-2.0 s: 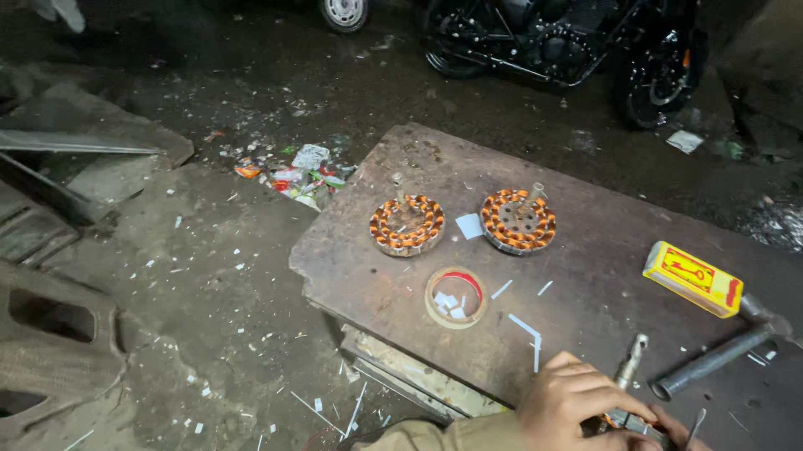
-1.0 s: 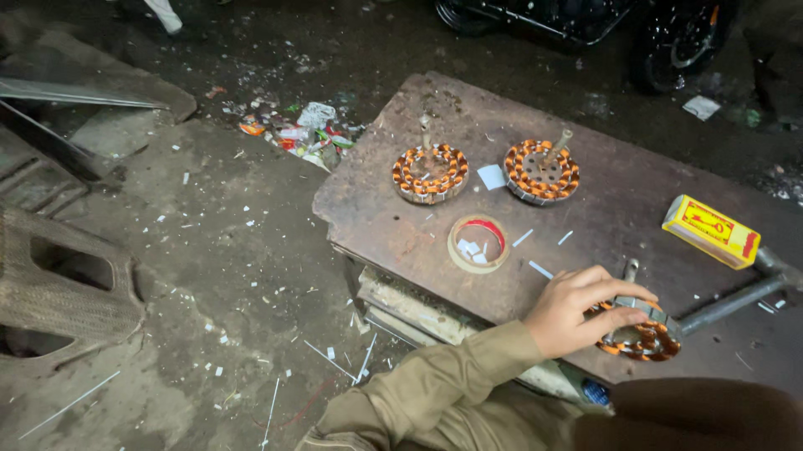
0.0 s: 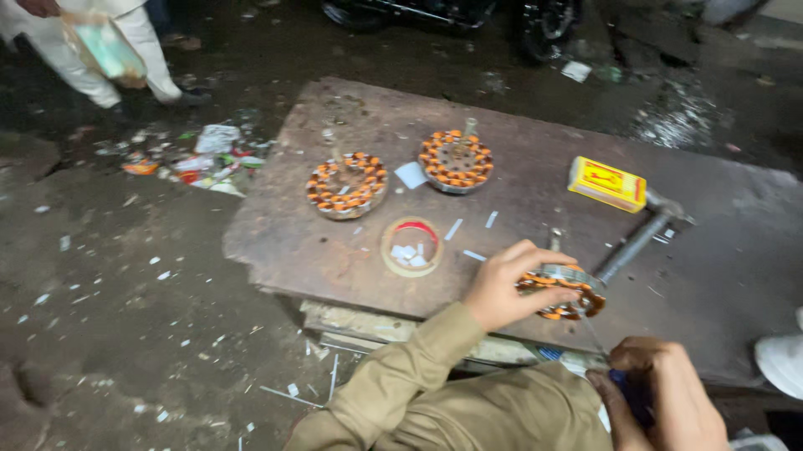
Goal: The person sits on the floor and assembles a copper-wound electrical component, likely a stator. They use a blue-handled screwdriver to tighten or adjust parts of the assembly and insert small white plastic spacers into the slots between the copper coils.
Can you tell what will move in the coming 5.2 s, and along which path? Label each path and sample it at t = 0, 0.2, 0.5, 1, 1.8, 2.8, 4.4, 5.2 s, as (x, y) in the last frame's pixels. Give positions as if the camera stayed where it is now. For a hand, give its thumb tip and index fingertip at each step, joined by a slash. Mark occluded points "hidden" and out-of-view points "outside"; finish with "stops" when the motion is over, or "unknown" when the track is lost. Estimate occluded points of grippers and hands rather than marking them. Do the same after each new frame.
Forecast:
blue-handled screwdriver: (624, 382) (657, 402) (674, 362) (678, 307) (640, 293) (636, 358) (640, 377) (633, 369)
left hand: (570, 297)/(567, 263) (564, 302)/(562, 268) (560, 307)/(559, 269) (559, 307)/(560, 270) (556, 313)/(559, 276) (561, 321)/(567, 287) unknown
right hand: (591, 373)/(622, 362) (628, 394)/(657, 394) (647, 365)/(677, 354) (649, 306)/(714, 301) (614, 299)/(657, 286) (637, 359)/(692, 387) (649, 374)/(706, 429) (634, 367)/(694, 414)

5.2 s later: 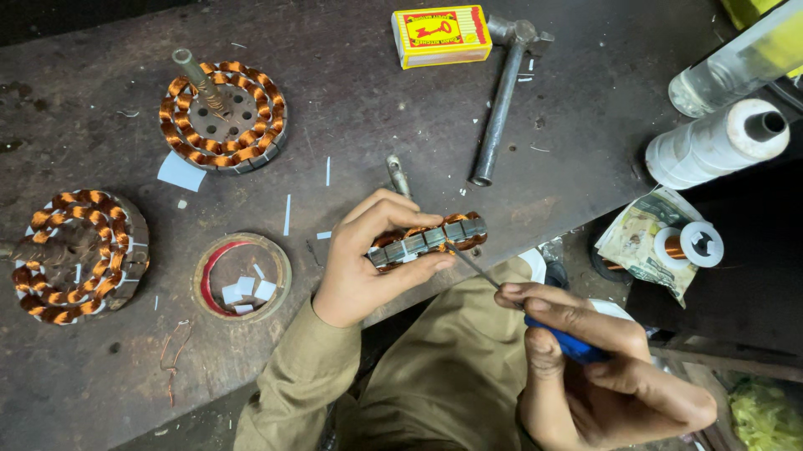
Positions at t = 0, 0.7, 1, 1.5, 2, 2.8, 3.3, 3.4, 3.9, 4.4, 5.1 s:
copper-wound stator with shaft: (427, 242) (427, 241) (430, 242) (424, 236) (429, 245) (426, 249) (424, 241) (424, 239) (424, 247) (406, 254) (435, 255)
blue-handled screwdriver: (540, 323) (585, 314) (584, 260) (543, 300) (546, 301) (525, 270) (536, 302) (541, 281) (455, 203) (493, 270) (535, 343)
left hand: (447, 266)/(434, 223) (448, 264)/(433, 222) (448, 263)/(434, 222) (440, 256)/(424, 223) (446, 263)/(430, 228) (451, 271)/(431, 229) (444, 261)/(432, 219) (442, 262)/(433, 220) (450, 264)/(429, 224) (442, 269)/(431, 230) (455, 285)/(444, 234)
right hand: (540, 319)/(621, 363) (588, 305)/(667, 343) (589, 256)/(665, 265) (548, 292)/(617, 319) (551, 292)/(618, 319) (539, 285)/(568, 291) (526, 295)/(593, 304) (527, 282)/(586, 268) (464, 250)/(449, 203) (467, 284)/(438, 250) (511, 348)/(530, 325)

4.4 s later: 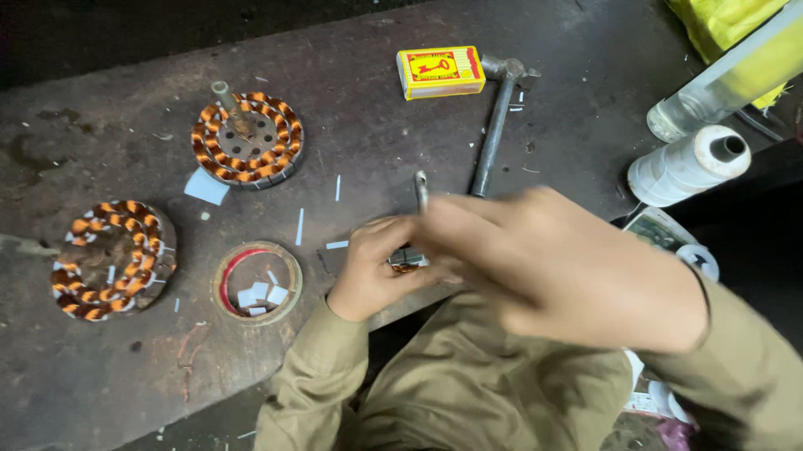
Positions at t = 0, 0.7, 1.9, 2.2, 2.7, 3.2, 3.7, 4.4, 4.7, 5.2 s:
copper-wound stator with shaft: (414, 257) (440, 256) (390, 225) (390, 225) (390, 225) (390, 225) (385, 212) (375, 221) stops
blue-handled screwdriver: (491, 264) (531, 334) (468, 231) (443, 258) stops
small white plastic spacer: hidden hidden hidden hidden (263, 279) (373, 289) (398, 223) (392, 202) stops
left hand: (446, 272)/(437, 235) (458, 284)/(449, 238) (307, 232)/(294, 207) (255, 286)/(249, 264) (264, 285)/(257, 270) (368, 285)/(373, 261) (374, 231)/(364, 212) (383, 213)/(374, 190) (386, 212)/(376, 187) (390, 212)/(378, 189)
right hand: (468, 273)/(443, 240) (508, 338)/(525, 315) (458, 231)/(468, 225) (471, 288)/(468, 268) (447, 415)/(415, 395) (412, 313)/(379, 290) (422, 223)/(414, 213) (426, 199)/(405, 194) (429, 221)/(405, 202) (443, 215)/(397, 198)

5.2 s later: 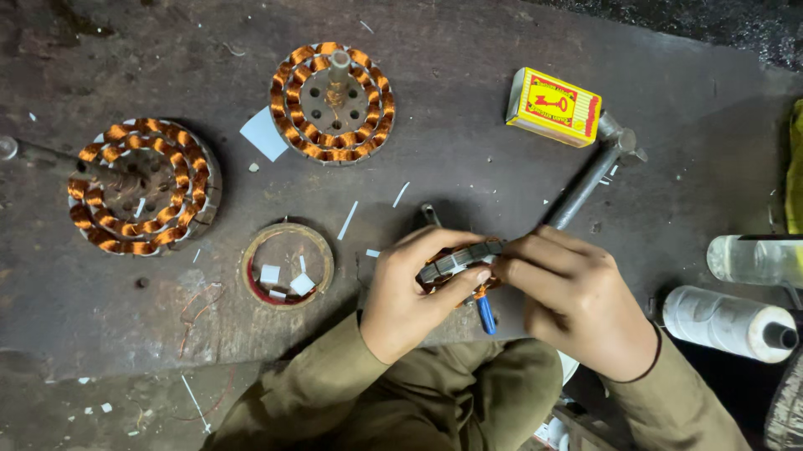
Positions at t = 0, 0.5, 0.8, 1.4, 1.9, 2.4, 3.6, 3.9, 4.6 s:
copper-wound stator with shaft: (460, 266) (463, 266) (456, 272) (459, 290) (501, 323) (502, 372) (489, 302) (478, 297) (483, 297)
blue-handled screwdriver: (486, 312) (486, 312) (486, 312) (486, 312) (486, 312) (486, 312) (659, 353) (625, 254) (583, 199)
small white plastic spacer: (491, 261) hidden hidden hidden (505, 335) hidden hidden hidden hidden
left hand: (482, 272)/(481, 241) (480, 275)/(478, 245) (480, 271)/(476, 242) (487, 298)/(478, 254) (508, 348)/(499, 309) (522, 399)/(520, 369) (494, 289)/(476, 254) (486, 281)/(463, 249) (485, 278)/(489, 240)
right hand: (537, 302)/(500, 266) (515, 296)/(503, 278) (504, 298)/(492, 281) (514, 296)/(504, 274) (494, 362)/(509, 294) (514, 417)/(513, 348) (714, 366)/(710, 346) (698, 251)/(703, 223) (581, 189)/(593, 152)

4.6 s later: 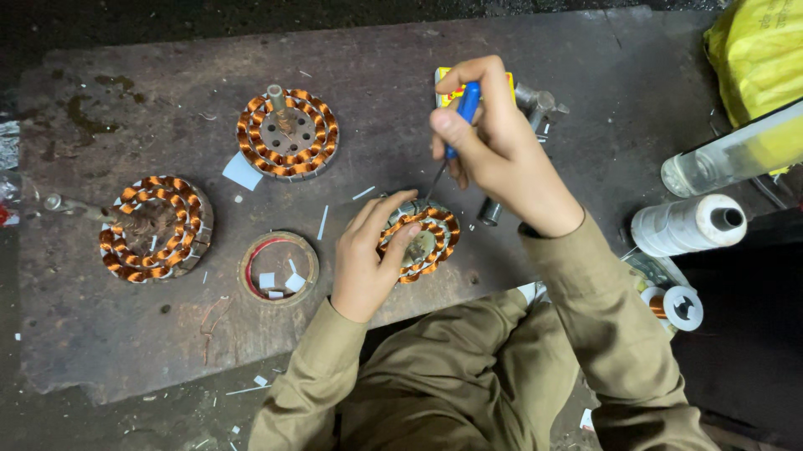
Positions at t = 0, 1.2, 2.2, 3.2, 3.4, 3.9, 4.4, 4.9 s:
blue-handled screwdriver: (457, 135) (527, 189) (501, 239) (474, 216) (472, 209) (469, 216) (475, 227) (464, 215)
left hand: (415, 225)/(410, 193) (405, 226)/(399, 196) (401, 221)/(392, 194) (294, 255)/(305, 245) (301, 239)/(305, 236) (296, 240)/(301, 228) (302, 248)/(292, 237) (377, 277)/(381, 250)
right hand: (438, 123)/(442, 96) (539, 181)/(570, 173) (490, 224)/(521, 230) (458, 224)/(467, 196) (460, 221)/(471, 192) (465, 227)/(476, 203) (477, 239)/(485, 219) (438, 277)/(436, 252)

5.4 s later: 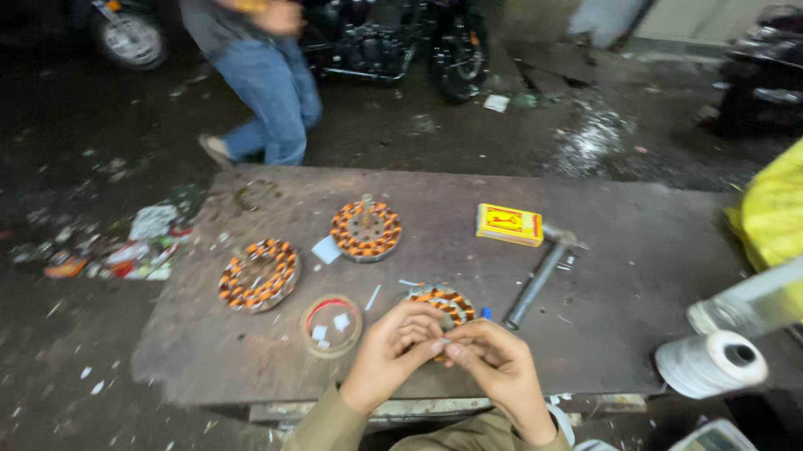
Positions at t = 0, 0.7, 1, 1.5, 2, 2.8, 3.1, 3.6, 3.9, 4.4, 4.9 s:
small white plastic spacer: (444, 347) (441, 304) (440, 287) (438, 282) (447, 288) (441, 287) (442, 285) (443, 280) (448, 279) hidden hidden
left hand: (440, 347)/(439, 316) (435, 295)/(420, 272) (428, 296)/(425, 285) (427, 298)/(428, 281) (429, 299)/(427, 279) (428, 297)/(427, 276) (428, 297)/(429, 276) (428, 299)/(432, 277) (428, 297)/(434, 277) (433, 291)/(438, 277) (434, 291)/(437, 280)
right hand: (454, 349)/(449, 336) (468, 292)/(462, 283) (461, 297)/(450, 285) (462, 296)/(447, 280) (467, 291)/(455, 283) (471, 294)/(445, 278) (473, 293)/(448, 277) (470, 290)/(451, 276) (471, 288)/(457, 276) (470, 288)/(457, 275) (458, 289)/(453, 275)

